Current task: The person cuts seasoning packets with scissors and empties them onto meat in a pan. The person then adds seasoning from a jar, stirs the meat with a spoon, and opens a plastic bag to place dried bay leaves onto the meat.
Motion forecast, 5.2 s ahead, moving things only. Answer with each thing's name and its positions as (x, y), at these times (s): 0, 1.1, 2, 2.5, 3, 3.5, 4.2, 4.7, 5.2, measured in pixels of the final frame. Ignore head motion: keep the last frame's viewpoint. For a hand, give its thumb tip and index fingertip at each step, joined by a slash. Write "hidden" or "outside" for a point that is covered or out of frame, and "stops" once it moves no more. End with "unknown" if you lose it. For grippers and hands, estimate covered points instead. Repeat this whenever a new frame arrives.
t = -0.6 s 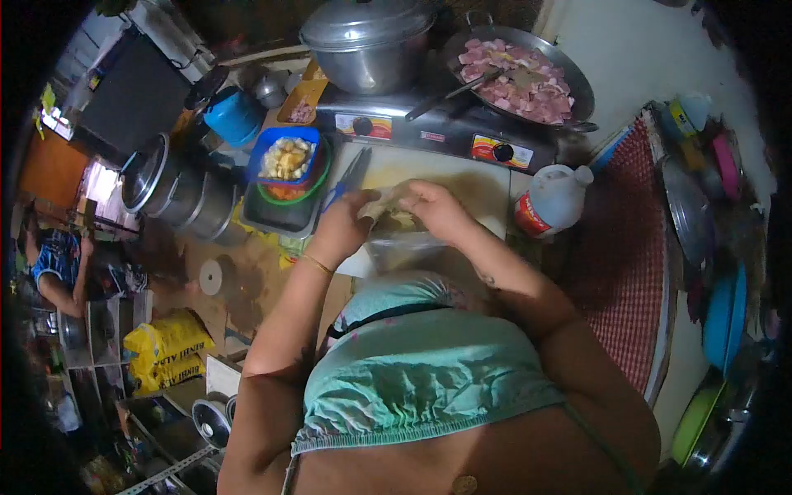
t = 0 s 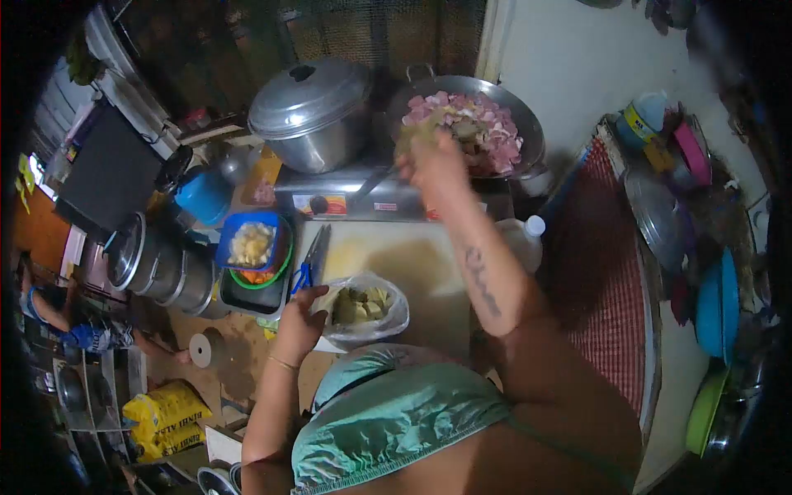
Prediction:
clear plastic bag of bay leaves: (364, 309) (348, 317) (355, 315) (359, 323) (359, 317) (352, 322) (292, 358) (204, 447) (198, 474)
bunch of dried bay leaves: (418, 134) (459, 115) (459, 115) (459, 115) hidden hidden hidden hidden hidden
bunch of dried bay leaves: hidden hidden hidden (347, 307) (443, 129) (458, 125) (458, 125) (458, 125) hidden
left hand: (323, 316)/(322, 291) (316, 329)/(319, 298) (319, 324)/(320, 298) (323, 327)/(320, 301) (321, 329)/(315, 303) (317, 333)/(309, 307) (323, 392)/(279, 333) (211, 426)/(192, 411) (185, 459)/(176, 453)
right hand: (411, 144)/(412, 132) (346, 314)/(342, 313) (354, 326)/(346, 318) (340, 309)/(342, 297) (443, 126)/(451, 125) (402, 326)/(372, 271) (279, 339)/(277, 337) (193, 449)/(180, 452) (157, 454)/(154, 456)

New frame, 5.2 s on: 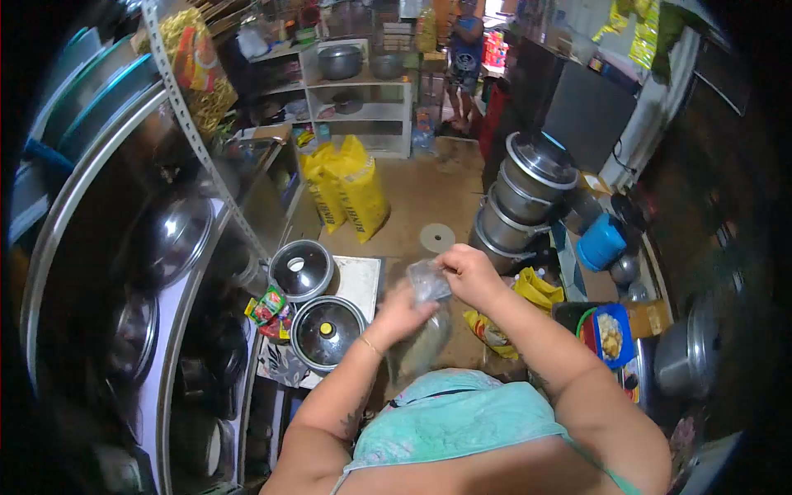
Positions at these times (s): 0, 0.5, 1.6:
clear plastic bag of bay leaves: (420, 328) (485, 233) (419, 155)
left hand: (433, 306)/(432, 287) (451, 197)/(455, 201) (424, 155)/(427, 151)
right hand: (444, 268)/(439, 263) (438, 214)/(436, 216) (428, 163)/(427, 155)

